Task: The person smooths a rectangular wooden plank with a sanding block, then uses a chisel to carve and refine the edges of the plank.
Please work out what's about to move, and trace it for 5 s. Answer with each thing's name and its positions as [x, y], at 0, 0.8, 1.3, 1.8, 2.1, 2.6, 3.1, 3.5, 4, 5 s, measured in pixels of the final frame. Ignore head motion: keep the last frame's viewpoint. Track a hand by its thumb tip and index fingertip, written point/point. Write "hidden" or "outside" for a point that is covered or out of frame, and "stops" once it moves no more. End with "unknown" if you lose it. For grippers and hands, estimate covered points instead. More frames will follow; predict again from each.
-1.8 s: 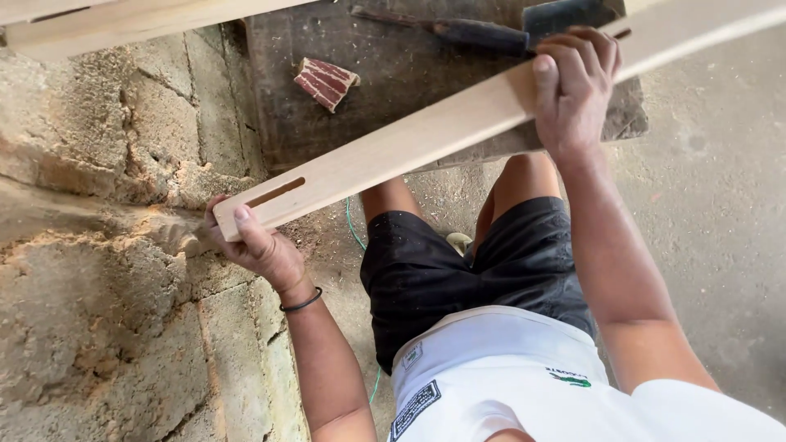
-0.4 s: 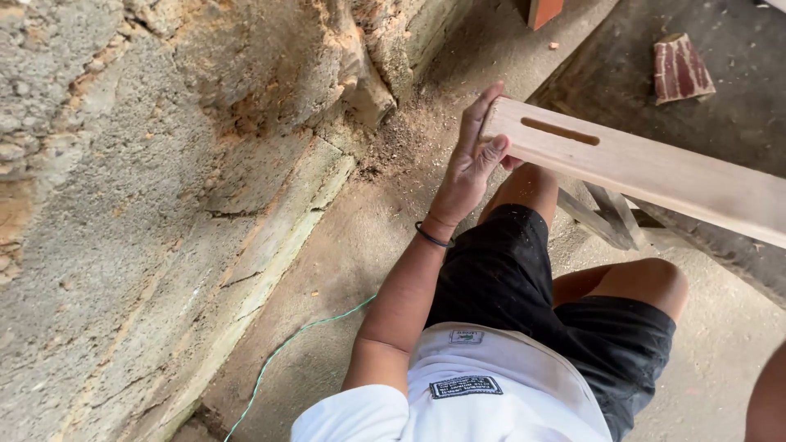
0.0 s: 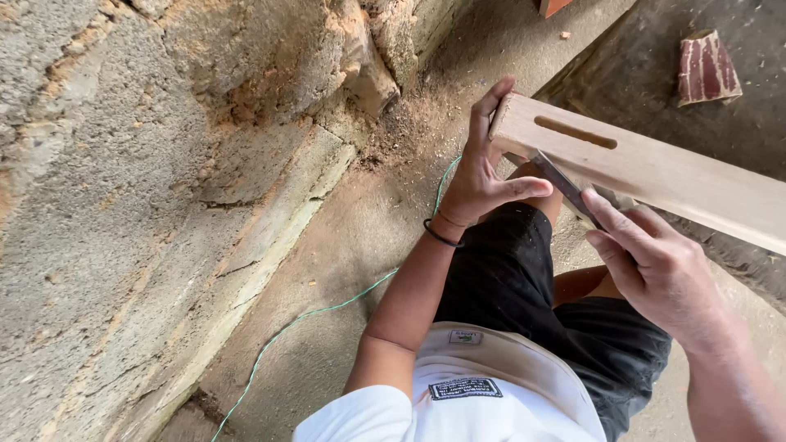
pale wooden plank with slots: [648, 169] [650, 166] [651, 166] [656, 166] [658, 167] [668, 169] [669, 167] [683, 170] [677, 170] [702, 179]
chisel with dark handle: [594, 216] [580, 203] [576, 200] [582, 205] [574, 198] [587, 204] [582, 196] [573, 189] [590, 203] [572, 196]
left hand: [544, 187]/[506, 84] [547, 165]/[512, 88] [541, 161]/[515, 90] [545, 163]/[516, 90] [538, 157]/[517, 92] [547, 160]/[519, 93] [539, 151]/[520, 93] [535, 143]/[522, 94] [549, 161]/[521, 92] [535, 149]/[526, 94]
right hand: [595, 242]/[589, 196] [589, 225]/[574, 181] [584, 222]/[568, 178] [594, 229]/[577, 181] [591, 220]/[571, 174] [602, 227]/[584, 181] [598, 212]/[574, 167] [589, 210]/[569, 165] [607, 223]/[586, 180] [588, 213]/[572, 171]

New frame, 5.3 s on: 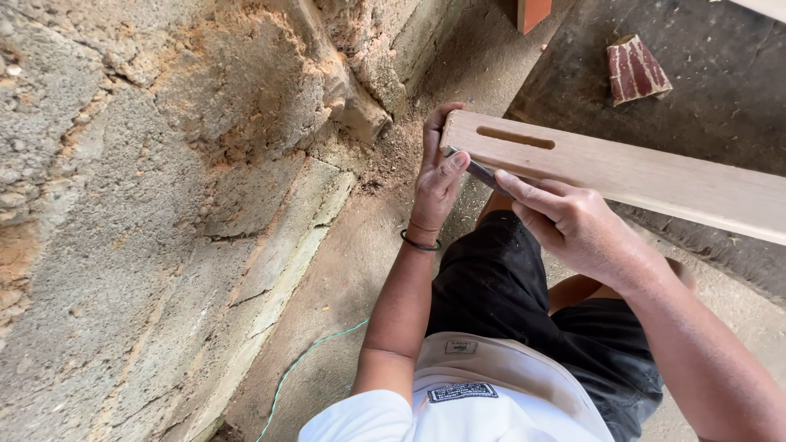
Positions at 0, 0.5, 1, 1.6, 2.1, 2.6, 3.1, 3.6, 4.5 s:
pale wooden plank with slots: [621, 169] [605, 168] [599, 166] [592, 167] [568, 202] [582, 219] [538, 219] [524, 216] [517, 214]
chisel with dark handle: [511, 195] [539, 205] [544, 208] [510, 196] [532, 236] [596, 252] [470, 296] [451, 306] [444, 313]
left hand: [464, 155]/[458, 109] [486, 175]/[454, 113] [492, 173]/[456, 111] [465, 160]/[453, 114] [446, 172]/[448, 145] [449, 199]/[457, 175] [433, 220]/[447, 174] [430, 234]/[443, 173] [427, 233]/[443, 172]
right hand: [519, 208]/[498, 173] [547, 223]/[527, 186] [552, 226]/[531, 186] [520, 211]/[496, 174] [537, 247]/[519, 220] [584, 251]/[568, 257] [468, 286]/[460, 230] [443, 291]/[438, 235] [438, 296]/[437, 239]

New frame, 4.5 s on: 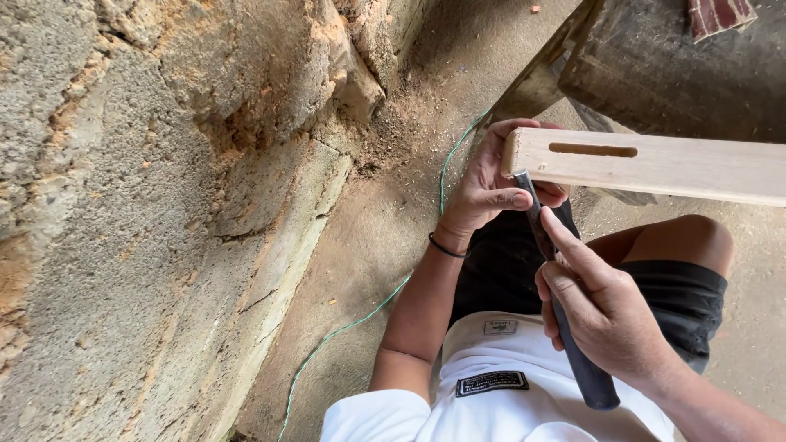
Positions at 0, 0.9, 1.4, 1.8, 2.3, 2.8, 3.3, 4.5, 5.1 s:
pale wooden plank with slots: [648, 165] [655, 165] [656, 167] [654, 169] [663, 169] stops
chisel with dark handle: [561, 289] [562, 287] [556, 269] [555, 279] [552, 247] [556, 264] [560, 278] [561, 290] [563, 289]
left hand: [528, 199]/[533, 128] [524, 191]/[532, 127] [523, 174]/[532, 129] [523, 182]/[530, 129] [527, 150]/[528, 129] [527, 163]/[530, 125] [527, 174]/[529, 125] [524, 186]/[530, 123] [525, 191]/[530, 124]
right hand: [550, 270]/[537, 205] [550, 260]/[531, 194] [548, 246]/[529, 182] [546, 252]/[528, 187] [547, 221]/[525, 152] [547, 236]/[529, 167] [549, 247]/[535, 179] [549, 264]/[534, 196] [552, 259]/[534, 195]

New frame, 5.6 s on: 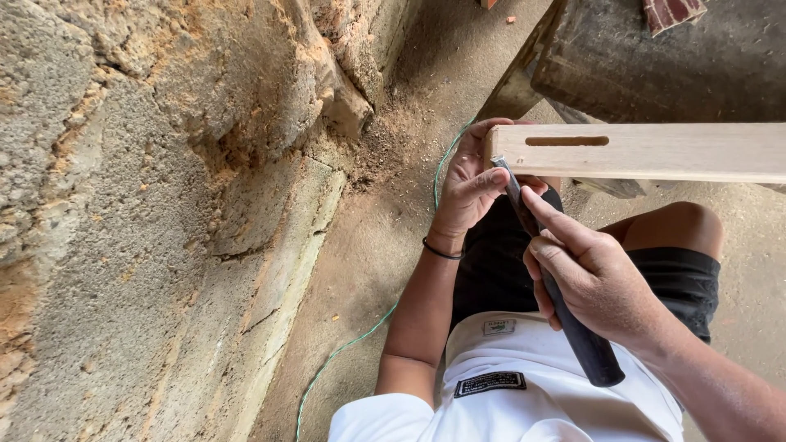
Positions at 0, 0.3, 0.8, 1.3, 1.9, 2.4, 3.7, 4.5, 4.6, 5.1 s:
pale wooden plank with slots: [639, 151] [642, 151] [637, 155] [630, 153] [638, 150] [641, 142] [604, 128] [599, 128] [601, 128] [581, 128]
chisel with dark handle: [550, 270] [552, 264] [566, 233] [579, 255] [593, 232] [586, 208] [584, 173] [568, 171] [570, 171] [605, 157]
left hand: [504, 175]/[505, 127] [504, 165]/[506, 125] [489, 148]/[506, 129] [507, 189]/[501, 124] [511, 177]/[503, 121] [510, 175]/[506, 123] [517, 175]/[501, 125] [520, 173]/[506, 124] [521, 173]/[507, 124] [508, 173]/[505, 124]
right hand: [538, 242]/[513, 184] [541, 234]/[512, 176] [553, 209]/[542, 150] [558, 239]/[529, 191] [570, 220]/[532, 181] [565, 207]/[519, 176] [562, 189]/[515, 154] [566, 185]/[519, 158] [566, 186]/[517, 156] [572, 175]/[523, 140]

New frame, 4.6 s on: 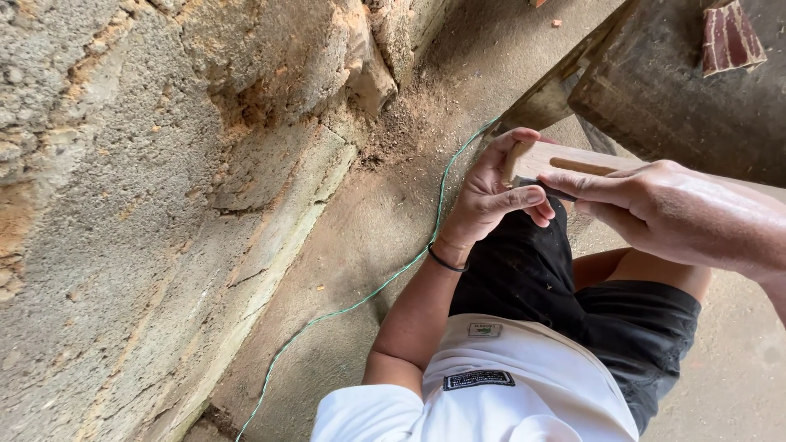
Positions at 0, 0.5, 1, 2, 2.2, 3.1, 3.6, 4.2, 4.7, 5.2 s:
pale wooden plank with slots: [631, 165] [611, 160] [640, 196] [714, 234] [716, 234] [642, 220] [652, 222] [618, 209] [650, 221] [670, 225]
chisel with dark handle: [589, 201] [630, 196] [681, 201] [766, 242] [767, 240] [659, 208] [662, 206] [631, 197] [668, 204] [666, 199]
left hand: [540, 192]/[537, 139] [527, 190]/[535, 139] [519, 148]/[540, 148] [602, 207]/[621, 187] [588, 219]/[613, 183] [620, 208]/[622, 176] [626, 211]/[609, 165] [639, 225]/[621, 192] [635, 225]/[614, 180] [637, 226]/[614, 181]
right hand: [582, 215]/[539, 175] [592, 206]/[551, 161] [673, 168]/[655, 154] [765, 206]/[744, 180] [767, 206]/[744, 179] [668, 230]/[632, 178] [672, 222]/[629, 175] [644, 213]/[596, 174] [667, 216]/[616, 174] [673, 208]/[616, 172]

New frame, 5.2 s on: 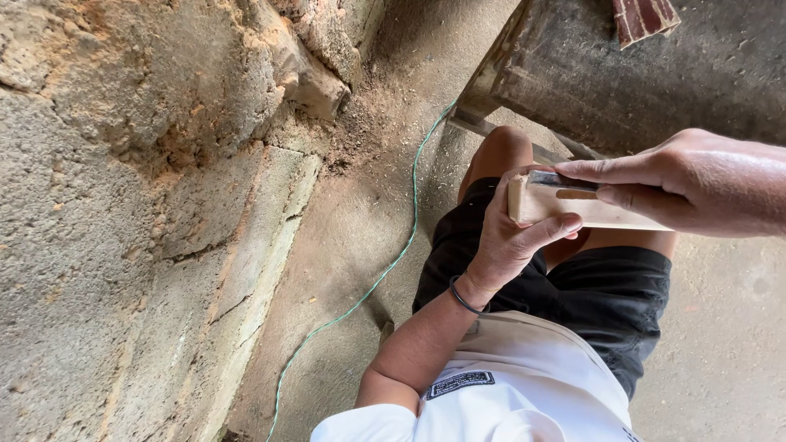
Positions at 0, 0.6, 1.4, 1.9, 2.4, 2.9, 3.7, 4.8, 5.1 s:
pale wooden plank with slots: [608, 216] [653, 211] [596, 213] [592, 213] [578, 209] [660, 212] [658, 196] [628, 213] [638, 221]
chisel with dark handle: [602, 188] [610, 169] [607, 193] [600, 192] [593, 197] [619, 164] [598, 152] [674, 215] [692, 222]
left hand: [575, 221]/[548, 175] [579, 222]/[551, 175] [578, 219]/[553, 171] [578, 219]/[555, 172] [575, 219]/[554, 173] [573, 214]/[545, 167] [575, 211]/[550, 165] [565, 229]/[546, 182] [528, 216]/[553, 185]
right hand: [609, 197]/[550, 165] [611, 172]/[549, 169] [608, 204]/[554, 168] [607, 202]/[550, 166] [588, 207]/[532, 169] [617, 173]/[567, 148] [599, 159]/[549, 157] [656, 170]/[624, 156] [687, 171]/[656, 166]

